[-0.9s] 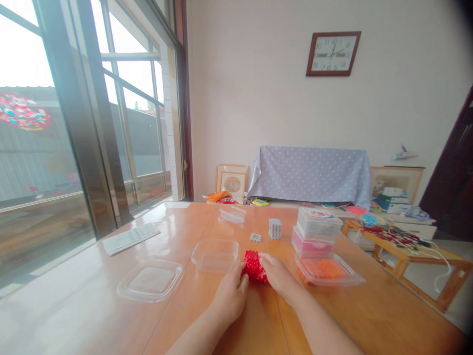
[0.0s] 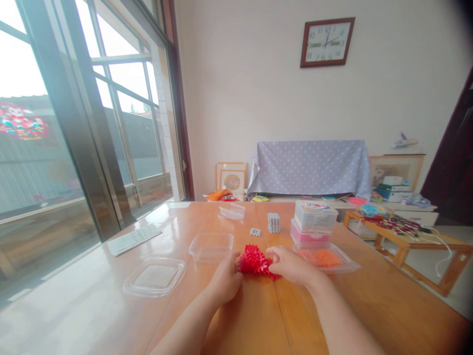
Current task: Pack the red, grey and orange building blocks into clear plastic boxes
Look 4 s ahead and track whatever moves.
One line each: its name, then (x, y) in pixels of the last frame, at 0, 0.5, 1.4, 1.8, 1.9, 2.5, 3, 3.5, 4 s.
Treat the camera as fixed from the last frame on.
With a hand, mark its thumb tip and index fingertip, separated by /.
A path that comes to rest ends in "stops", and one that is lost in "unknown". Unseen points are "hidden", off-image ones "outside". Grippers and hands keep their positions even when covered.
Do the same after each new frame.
red building blocks: (256, 261) (257, 262) (250, 261) (248, 262) (249, 263) (248, 258) (247, 259) (245, 261) (247, 270)
left hand: (240, 277)/(245, 257) (246, 274)/(252, 258) (251, 279)/(251, 257) (254, 282)/(251, 257) (254, 282)/(251, 260) (256, 279)/(254, 259) (251, 275)/(250, 264) (254, 279)/(250, 256) (241, 283)/(238, 273)
right hand: (272, 269)/(266, 256) (269, 258)/(272, 267) (257, 260)/(253, 257) (258, 271)/(247, 258) (259, 273)/(246, 257) (248, 269)/(248, 258) (249, 268)/(246, 259) (245, 264)/(244, 257) (250, 250)/(249, 250)

